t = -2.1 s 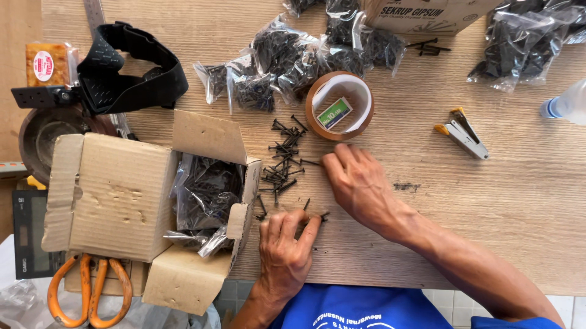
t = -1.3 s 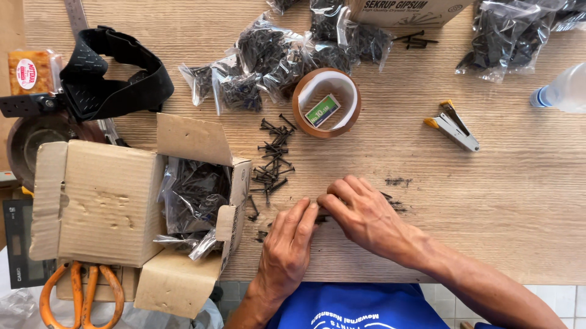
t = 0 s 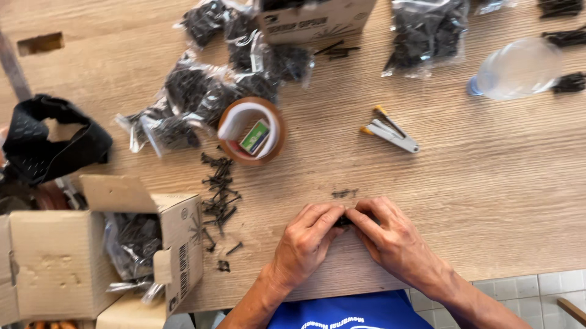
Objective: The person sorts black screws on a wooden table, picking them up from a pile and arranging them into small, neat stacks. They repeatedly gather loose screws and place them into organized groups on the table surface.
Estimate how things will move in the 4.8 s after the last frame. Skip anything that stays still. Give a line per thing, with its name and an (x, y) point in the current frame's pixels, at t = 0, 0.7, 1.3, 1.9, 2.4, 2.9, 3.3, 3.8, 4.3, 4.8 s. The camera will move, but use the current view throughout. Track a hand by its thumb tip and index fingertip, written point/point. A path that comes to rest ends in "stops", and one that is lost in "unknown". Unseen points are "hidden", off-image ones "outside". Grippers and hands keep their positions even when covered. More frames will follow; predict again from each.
bunch of black screws: (343, 220) (552, 137) (558, 121) (566, 119) (569, 114) hidden hidden hidden hidden hidden
bunch of black screws: hidden hidden hidden hidden hidden hidden (213, 202) (283, 205) (312, 197) (320, 188)
left hand: (341, 224)/(342, 208) (529, 141)/(549, 123) (549, 135)/(559, 103) (536, 129)/(570, 101) (545, 159)/(555, 127) (295, 228)/(291, 219) (228, 258)/(215, 244) (296, 232)/(265, 203) (310, 234)/(301, 207) (311, 238)/(303, 213)
right hand: (357, 224)/(347, 210) (553, 143)/(550, 129) (554, 134)/(558, 106) (564, 128)/(565, 104) (585, 140)/outside (359, 229)/(356, 228) (245, 220)/(211, 216) (294, 221)/(294, 220) (324, 207)/(320, 190) (322, 197)/(322, 179)

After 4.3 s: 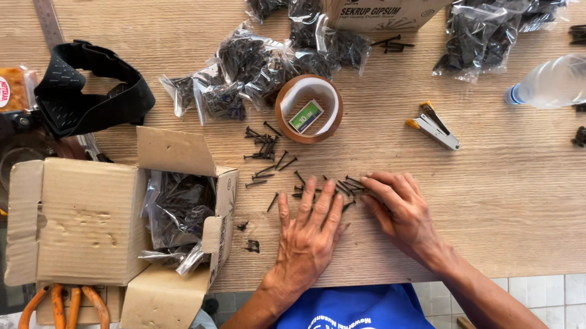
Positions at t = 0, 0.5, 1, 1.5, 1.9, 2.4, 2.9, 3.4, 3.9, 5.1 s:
bunch of black screws: (353, 186) (362, 178) (357, 183) (363, 175) (373, 181) (382, 179) (382, 179) (382, 179) (382, 179) (380, 193)
left hand: (349, 222)/(343, 194) (350, 226)/(344, 201) (350, 230)/(343, 205) (345, 233)/(339, 210) (327, 225)/(322, 208) (319, 225)/(330, 211) (325, 225)/(323, 214) (311, 217)/(310, 204) (327, 219)/(324, 202) (366, 199)/(373, 176)
right hand: (365, 197)/(363, 180) (363, 187)/(367, 169) (351, 190)/(357, 173) (365, 181)/(366, 170) (376, 193)/(374, 177) (343, 224)/(340, 208) (336, 222)/(331, 208) (340, 207)/(314, 194) (355, 210)/(346, 196) (380, 201)/(382, 179)

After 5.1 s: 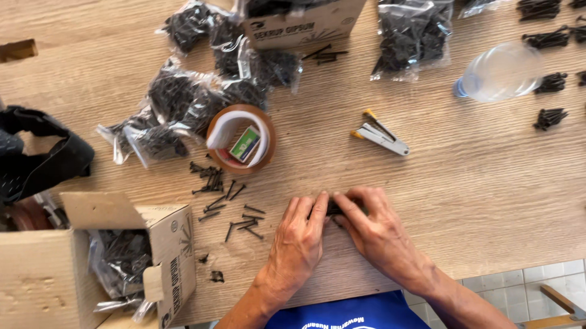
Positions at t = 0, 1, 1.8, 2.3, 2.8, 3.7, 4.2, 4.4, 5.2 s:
bunch of black screws: (333, 208) (549, 159) (550, 152) stops
bunch of black screws: (247, 222) (247, 222) (247, 222) (247, 222) (247, 222) (248, 224) (292, 241) (293, 243) (299, 249)
left hand: (322, 215)/(325, 191) (526, 167)/(530, 162) (538, 166)/(533, 151) (467, 190)/(474, 176) (231, 236)/(222, 223) (232, 237)/(241, 223) (281, 253)/(282, 243) (293, 250)/(296, 239) (284, 259)/(290, 236)
right hand: (336, 215)/(335, 193) (554, 163)/(549, 149) (550, 165)/(555, 136) (460, 199)/(459, 190) (318, 224)/(320, 222) (254, 222)/(244, 214) (305, 246)/(293, 235) (312, 247)/(307, 238) (306, 253)/(301, 241)

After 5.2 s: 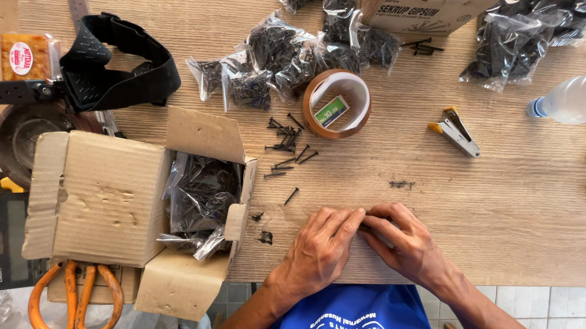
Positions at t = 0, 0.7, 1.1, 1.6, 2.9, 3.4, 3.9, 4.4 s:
bunch of black screws: (363, 225) (351, 222) (351, 222) hidden (382, 222) (473, 224) outside outside
left hand: (347, 231)/(363, 209) (279, 199)/(282, 194) (267, 192)/(266, 173) (271, 188)/(271, 163) (369, 231)/(374, 211) (461, 230)/(466, 216) (568, 214)/(577, 214) (585, 219)/(580, 206)
right hand: (365, 231)/(362, 219) (325, 167)/(302, 150) (333, 175)/(317, 170) (290, 176)/(283, 170) (381, 233)/(382, 213) (474, 236)/(468, 220) (582, 230)/(583, 212) outside

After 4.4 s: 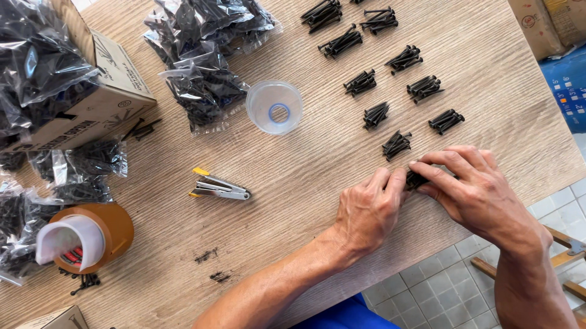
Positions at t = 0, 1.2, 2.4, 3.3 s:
loose black screws: (86, 281) (86, 281) (156, 285) (149, 286)
left hand: (408, 185)/(401, 172) outside outside/(136, 324) outside/(131, 321)
right hand: (425, 187)/(413, 166) (162, 311)/(152, 312) (188, 276)/(170, 275) (180, 290)/(154, 265)

